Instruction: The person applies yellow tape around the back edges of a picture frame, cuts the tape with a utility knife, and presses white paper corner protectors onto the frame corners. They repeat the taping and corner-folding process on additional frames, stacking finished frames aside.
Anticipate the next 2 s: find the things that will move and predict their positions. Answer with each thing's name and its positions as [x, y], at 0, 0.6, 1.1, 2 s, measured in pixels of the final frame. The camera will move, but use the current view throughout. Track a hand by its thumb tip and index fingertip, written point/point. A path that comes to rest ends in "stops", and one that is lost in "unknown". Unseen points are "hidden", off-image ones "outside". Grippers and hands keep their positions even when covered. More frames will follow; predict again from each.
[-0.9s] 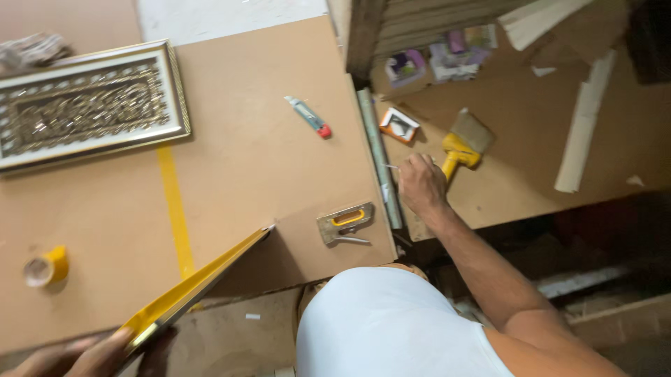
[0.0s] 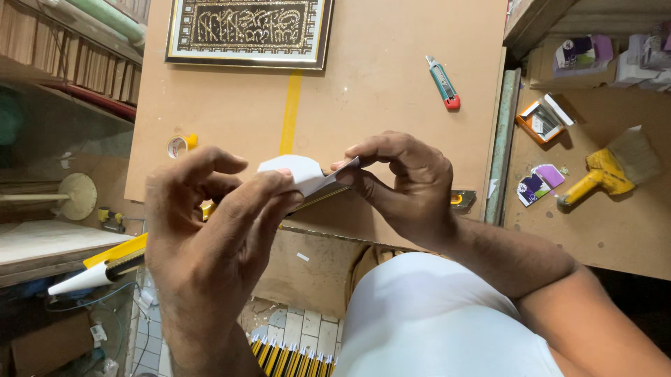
picture frame with yellow-taped back: [210, 218] [247, 252] [251, 274] [289, 200]
white paper corner protector: [300, 173] [343, 274] [375, 283] [382, 210]
left hand: [296, 196]/[273, 174] [330, 285]/[317, 262] [288, 331]/[279, 288] [391, 219]/[380, 205]
right hand: [346, 177]/[356, 154] [332, 301]/[346, 251] [376, 292]/[380, 267] [401, 220]/[385, 201]

